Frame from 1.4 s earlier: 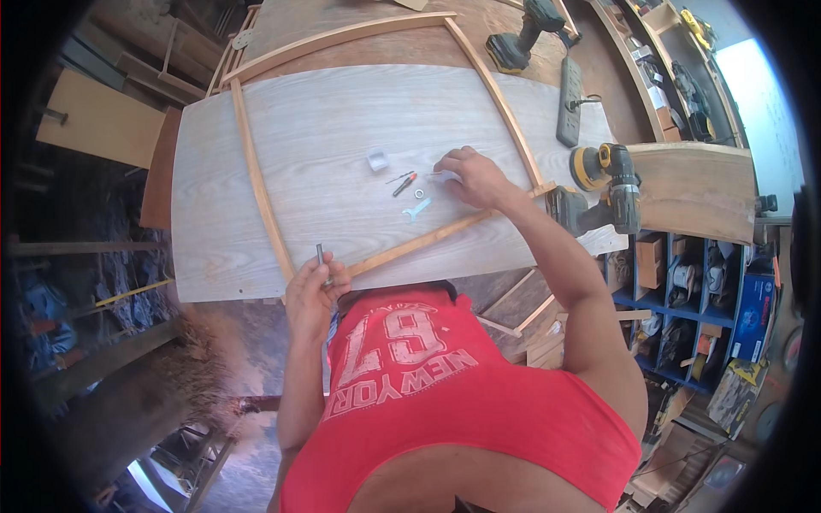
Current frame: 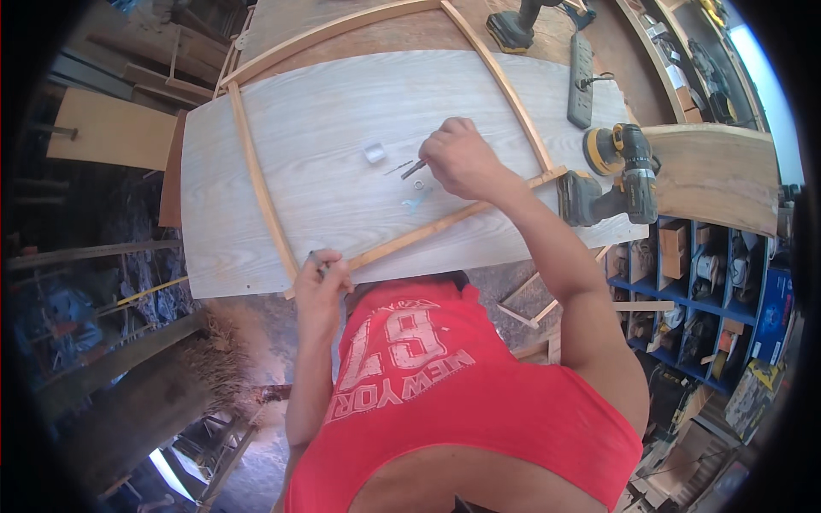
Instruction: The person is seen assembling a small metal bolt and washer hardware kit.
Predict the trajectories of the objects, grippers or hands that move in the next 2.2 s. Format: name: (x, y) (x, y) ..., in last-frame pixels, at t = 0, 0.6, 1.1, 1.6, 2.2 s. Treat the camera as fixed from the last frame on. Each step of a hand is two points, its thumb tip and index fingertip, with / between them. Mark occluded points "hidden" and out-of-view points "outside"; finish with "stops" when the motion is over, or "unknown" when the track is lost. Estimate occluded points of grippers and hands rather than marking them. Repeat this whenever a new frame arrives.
metal bolt: (318, 263) (391, 182) (396, 183) (387, 175) (393, 207)
dark metal bit with red tip: (416, 168) (496, 223) (473, 178) hidden hidden
left hand: (340, 260)/(340, 248) (407, 202)/(405, 179) (412, 193)/(404, 177) (397, 183)/(389, 182) (406, 213)/(407, 217)
right hand: (438, 165)/(434, 160) (516, 206)/(510, 204) (473, 154)/(470, 156) (435, 197)/(435, 189) (412, 234)/(409, 215)

